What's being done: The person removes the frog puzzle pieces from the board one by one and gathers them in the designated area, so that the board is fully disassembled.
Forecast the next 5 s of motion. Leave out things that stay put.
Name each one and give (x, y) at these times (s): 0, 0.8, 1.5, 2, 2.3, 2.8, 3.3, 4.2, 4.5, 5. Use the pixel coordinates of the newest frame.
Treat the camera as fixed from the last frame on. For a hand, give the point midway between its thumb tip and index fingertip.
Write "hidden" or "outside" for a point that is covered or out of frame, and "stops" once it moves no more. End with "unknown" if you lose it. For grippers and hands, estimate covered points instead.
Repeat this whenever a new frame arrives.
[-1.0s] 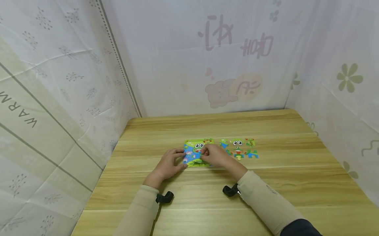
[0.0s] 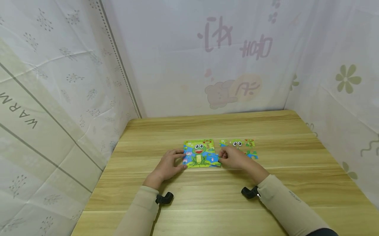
puzzle piece with lotus and lily pad edge: (216, 163) (225, 167) (226, 168) stops
right hand: (216, 160) (225, 166) (226, 166) (226, 166) (226, 166) (220, 162) (207, 161) (198, 163) stops

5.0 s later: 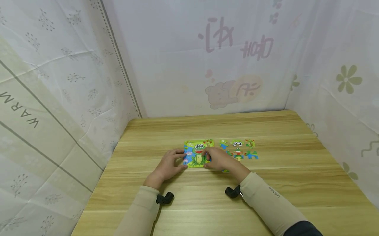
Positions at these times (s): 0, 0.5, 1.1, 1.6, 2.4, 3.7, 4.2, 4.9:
puzzle piece with frog belly: (200, 161) (200, 160) (200, 160) (201, 160) (203, 159) (226, 160) (237, 161) (240, 166)
right hand: (199, 163) (199, 161) (200, 161) (200, 160) (203, 159) (229, 161) (239, 161) (243, 166)

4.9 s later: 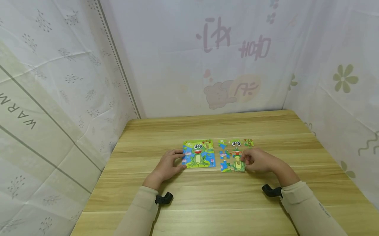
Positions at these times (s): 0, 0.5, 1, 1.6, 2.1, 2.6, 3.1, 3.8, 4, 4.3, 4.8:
right hand: (242, 166) (243, 166) (243, 166) (243, 166) (234, 162) (221, 160) (209, 161) stops

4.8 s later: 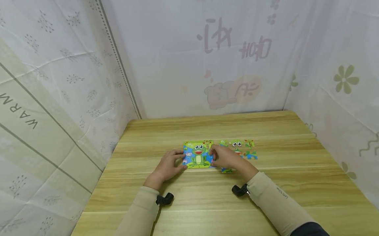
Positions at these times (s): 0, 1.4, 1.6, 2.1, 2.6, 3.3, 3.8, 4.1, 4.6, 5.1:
blue pond corner puzzle piece: (210, 160) (213, 159) (218, 158) (230, 158) (242, 160) (254, 164) (256, 166) stops
right hand: (207, 162) (213, 157) (218, 156) (230, 156) (243, 158) (254, 162) (257, 164) stops

